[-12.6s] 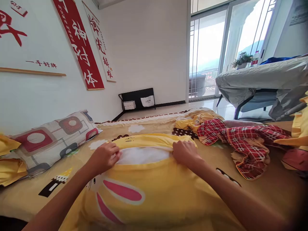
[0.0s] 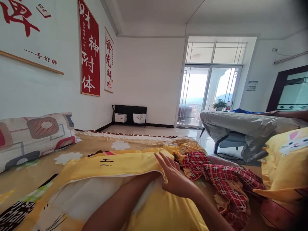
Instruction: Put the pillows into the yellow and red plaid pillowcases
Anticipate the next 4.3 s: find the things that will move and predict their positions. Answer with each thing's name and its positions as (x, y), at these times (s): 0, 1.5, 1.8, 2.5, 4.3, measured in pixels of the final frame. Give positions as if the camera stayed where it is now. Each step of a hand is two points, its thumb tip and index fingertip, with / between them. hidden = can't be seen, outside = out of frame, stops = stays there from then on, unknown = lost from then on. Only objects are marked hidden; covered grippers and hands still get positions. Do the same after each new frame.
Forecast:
pillow in yellow bunny pillowcase: (123, 192) (134, 191) (129, 192) (134, 183) (129, 192)
right hand: (164, 179)/(158, 153) (171, 162)/(164, 158) (180, 154)/(176, 157) (171, 154)/(171, 160) unknown

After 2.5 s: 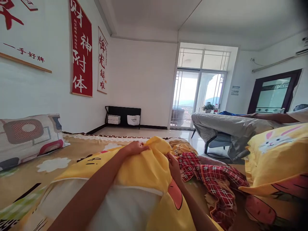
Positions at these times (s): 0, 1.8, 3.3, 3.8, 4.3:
pillow in yellow bunny pillowcase: (126, 187) (121, 198) (120, 194) (117, 194) (118, 198)
left hand: (148, 147)/(145, 147) (141, 162)/(136, 170) (163, 188)/(156, 190) (165, 180)/(167, 177) (162, 162)/(160, 162)

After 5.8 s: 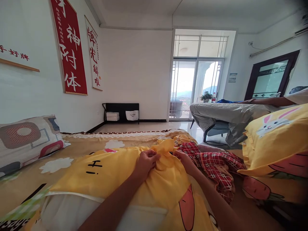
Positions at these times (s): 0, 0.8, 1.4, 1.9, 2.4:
pillow in yellow bunny pillowcase: (124, 191) (129, 191) (130, 193) (123, 180) (115, 181)
left hand: (163, 155)/(156, 157) (144, 149)/(145, 152) (139, 152)/(138, 156) (132, 122)/(128, 128) (110, 168)/(107, 176)
right hand: (171, 155)/(174, 159) (172, 158)/(172, 161) (180, 161)/(177, 168) unknown

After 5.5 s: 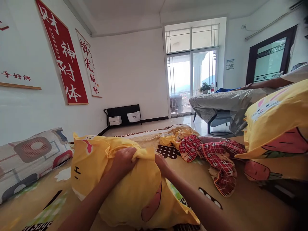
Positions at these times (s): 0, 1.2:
pillow in yellow bunny pillowcase: (124, 185) (114, 187)
left hand: (136, 154)/(134, 159) (118, 157)/(118, 155)

